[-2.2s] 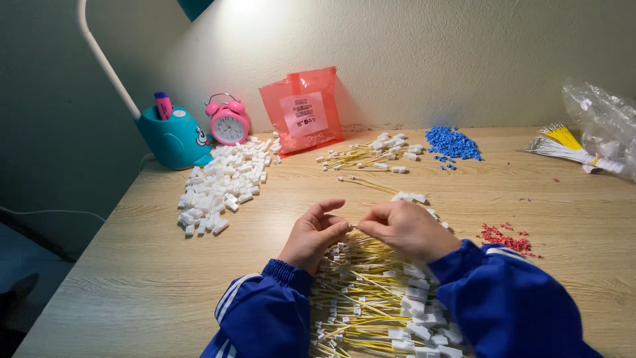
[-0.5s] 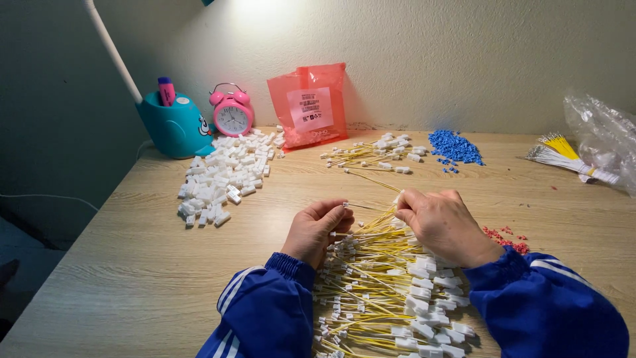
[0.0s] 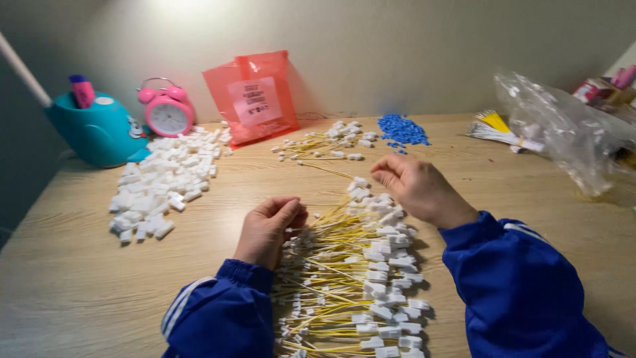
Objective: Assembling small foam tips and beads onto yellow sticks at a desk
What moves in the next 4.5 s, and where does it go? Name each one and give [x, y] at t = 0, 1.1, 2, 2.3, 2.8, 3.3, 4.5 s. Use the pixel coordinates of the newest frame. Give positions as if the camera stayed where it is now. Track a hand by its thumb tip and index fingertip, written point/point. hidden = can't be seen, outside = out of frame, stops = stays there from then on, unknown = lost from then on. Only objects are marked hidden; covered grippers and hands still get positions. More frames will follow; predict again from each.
yellow stick with white tips: [324, 206] [324, 207] [305, 204] stops
right hand: [378, 177]/[376, 179] [404, 195]/[403, 192] [300, 209]/[302, 203] [301, 211]/[302, 202] [302, 210]/[306, 207] [302, 211]/[307, 211] [314, 211]/[304, 209]

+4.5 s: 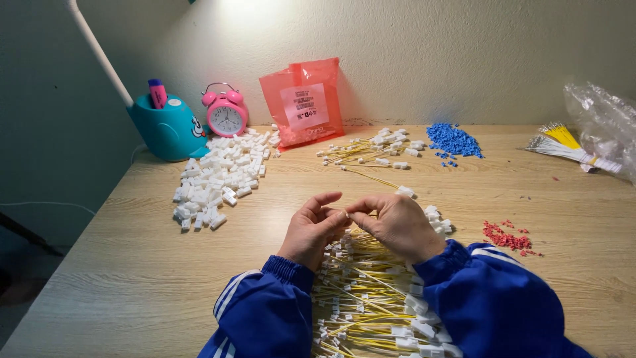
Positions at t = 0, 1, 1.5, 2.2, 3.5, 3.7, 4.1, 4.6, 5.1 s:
yellow stick with white tips: [374, 179] [370, 180] [370, 211] [360, 218] stops
left hand: [346, 214]/[339, 196] [336, 202]/[331, 191] [340, 204]/[341, 200] [334, 211]/[332, 209] stops
right hand: [358, 217]/[347, 214] [392, 183]/[401, 186] [397, 212]/[403, 218] [489, 213]/[493, 216] [481, 240]/[490, 242] [472, 239]/[483, 241] [471, 231]/[483, 238] [465, 241]/[482, 244] [476, 239]/[492, 241]

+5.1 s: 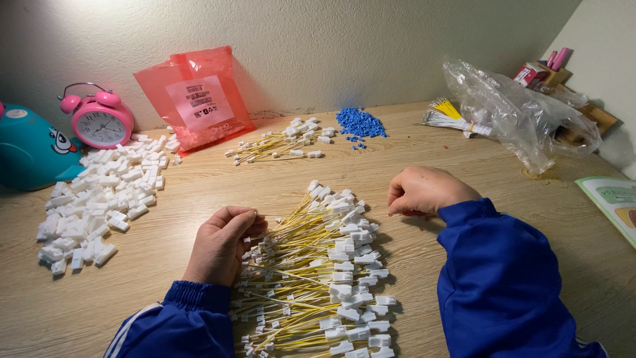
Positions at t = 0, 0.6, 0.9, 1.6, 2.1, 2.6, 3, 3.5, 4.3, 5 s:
yellow stick with white tips: [280, 216] [280, 216] [281, 216] [285, 213] [273, 212] [262, 212] stops
right hand: [389, 214]/[403, 213] [385, 206]/[399, 210] [387, 214]/[396, 215] [342, 194]/[338, 181] [268, 201]/[262, 198] [271, 214]/[261, 210] [266, 214]/[251, 200] [263, 213]/[246, 199] [264, 218]/[240, 204] [259, 217]/[239, 202]

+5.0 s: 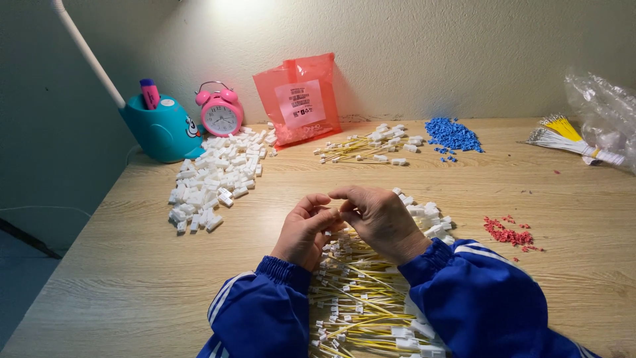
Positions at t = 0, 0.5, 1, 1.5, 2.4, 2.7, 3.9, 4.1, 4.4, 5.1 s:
yellow stick with white tips: [342, 212] [342, 212] [339, 211] [358, 160] [354, 156] stops
yellow stick with white tips: hidden hidden hidden hidden [364, 175] [361, 202] [358, 210] stops
left hand: [336, 210]/[326, 201] [335, 210]/[325, 199] [335, 211]/[328, 200] [338, 214]/[335, 200] [326, 198]/[325, 192] [330, 200]/[335, 194] [331, 209]/[328, 199] stops
right hand: [342, 214]/[327, 198] [349, 213]/[343, 212] [342, 214]/[340, 215] [387, 164]/[384, 164] [384, 175]/[395, 179] [386, 202]/[391, 201] [489, 217]/[486, 218] [483, 207]/[484, 212] [486, 223]/[482, 224] [485, 214]/[487, 216]

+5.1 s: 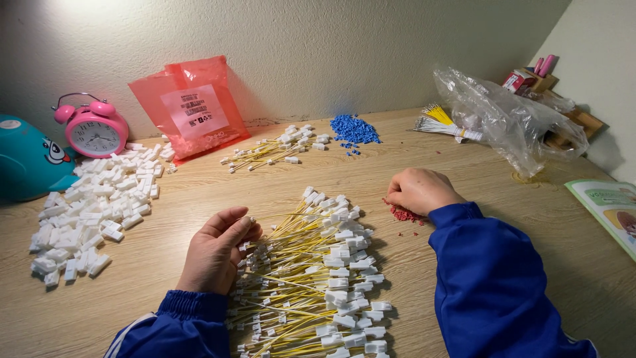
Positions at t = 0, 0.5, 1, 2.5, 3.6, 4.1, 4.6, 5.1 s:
yellow stick with white tips: [276, 216] [276, 218] [278, 218] [270, 220] [263, 223] stops
left hand: [247, 222]/[244, 212] [249, 221]/[247, 212] [250, 222]/[249, 211] [257, 217]/[254, 208] [259, 218]/[253, 209] [257, 220]/[250, 209] stops
right hand: [390, 199]/[392, 200] [384, 190]/[390, 194] [387, 190]/[383, 189] [268, 221]/[258, 208] [261, 226]/[255, 222] [260, 224]/[261, 224] [257, 225]/[258, 228] [262, 227]/[256, 224]

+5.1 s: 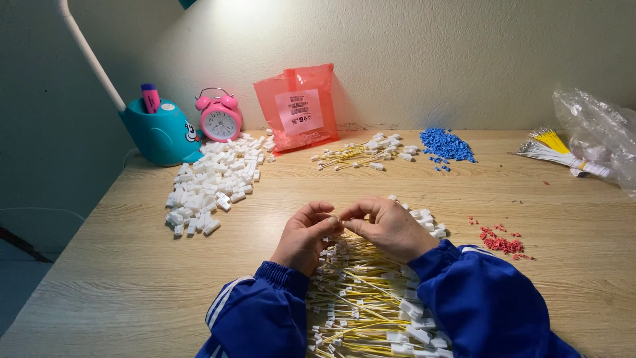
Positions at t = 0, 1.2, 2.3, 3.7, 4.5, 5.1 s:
yellow stick with white tips: [343, 221] [355, 161] [361, 172] stops
yellow stick with white tips: hidden hidden [360, 203] [360, 217] [361, 218] [353, 216]
right hand: [344, 224]/[339, 220] [375, 158]/[368, 157] [366, 198]/[376, 207] [471, 215]/[472, 217] [467, 210]/[476, 217] [348, 205]/[347, 212]

